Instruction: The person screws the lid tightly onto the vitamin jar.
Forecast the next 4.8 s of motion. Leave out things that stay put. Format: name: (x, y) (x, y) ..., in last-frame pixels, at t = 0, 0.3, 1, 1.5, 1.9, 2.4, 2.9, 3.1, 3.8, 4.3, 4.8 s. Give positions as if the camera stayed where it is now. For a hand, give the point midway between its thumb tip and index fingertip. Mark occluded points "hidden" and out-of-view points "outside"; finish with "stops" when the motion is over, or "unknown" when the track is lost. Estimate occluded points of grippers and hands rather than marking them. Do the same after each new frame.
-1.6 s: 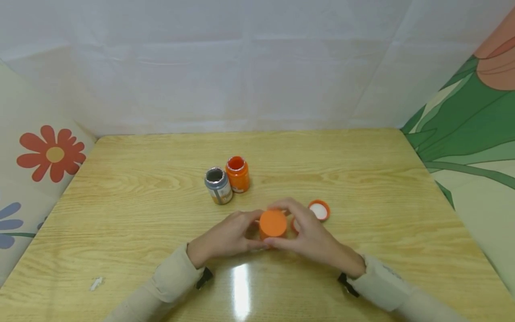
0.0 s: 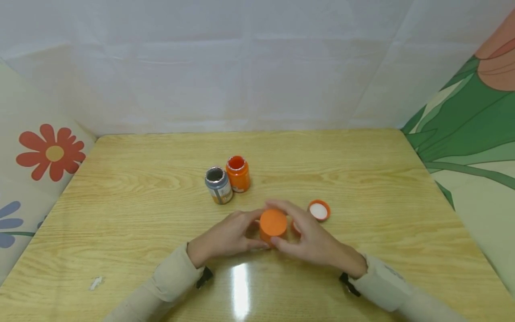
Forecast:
tall orange vitamin jar: (272, 235) (272, 234) (272, 234) (273, 234) (272, 234) (270, 234) (260, 230) (254, 228) (232, 224) (220, 223) (206, 223)
orange jar lid: (273, 222) (274, 222) (274, 222) (274, 222) (273, 222) (271, 221) (259, 216) (253, 215) (228, 211) (214, 212) (200, 212)
left hand: (274, 235) (274, 236) (273, 235) (273, 235) (273, 235) (272, 234) (260, 229) (254, 228) (232, 223) (220, 223) (207, 224)
right hand: (270, 223) (266, 225) (269, 223) (268, 226) (269, 226) (271, 225) (274, 222) (276, 221) (291, 223) (294, 223) (298, 223)

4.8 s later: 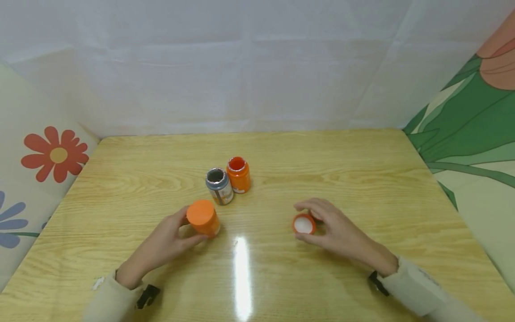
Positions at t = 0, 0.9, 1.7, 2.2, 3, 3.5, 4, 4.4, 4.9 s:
tall orange vitamin jar: (207, 224) (185, 220) (168, 220) (167, 221) (173, 218) stops
orange jar lid: (200, 213) (176, 209) (157, 208) stops
left hand: (208, 225) (186, 222) (170, 222) (166, 218) (169, 203) (179, 193) (194, 185) (212, 179) (230, 173)

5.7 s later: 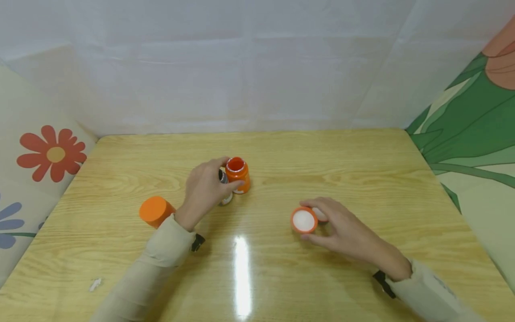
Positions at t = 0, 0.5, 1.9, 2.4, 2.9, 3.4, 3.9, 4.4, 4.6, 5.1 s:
orange vitamin jar: (237, 175) (237, 176) (249, 195) (251, 207) (250, 220) (252, 231) (253, 232) (256, 236) stops
orange jar lid with white liner: (303, 220) (304, 221) (309, 223) (310, 224) (310, 225) (311, 225) stops
left hand: (239, 172) (238, 172) (251, 195) (253, 209) (252, 221) (254, 233) (259, 237) (262, 241) stops
right hand: (305, 223) (305, 225) (309, 227) (310, 228) (310, 229) stops

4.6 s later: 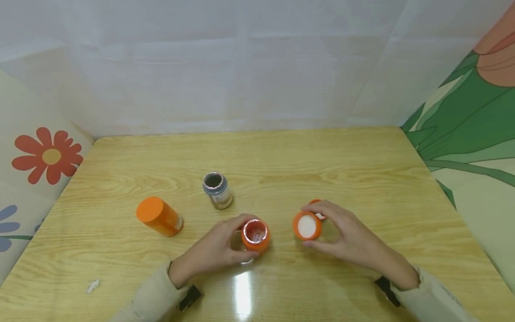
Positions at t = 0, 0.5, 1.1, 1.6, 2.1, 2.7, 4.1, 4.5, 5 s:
orange jar lid with white liner: (307, 225) (306, 226) (305, 224) (302, 224) (297, 222) (289, 222) (273, 227) (270, 226) (268, 227)
right hand: (306, 230) (306, 230) (303, 228) (299, 227) (295, 224) (287, 226) (271, 231) (267, 231) (265, 231)

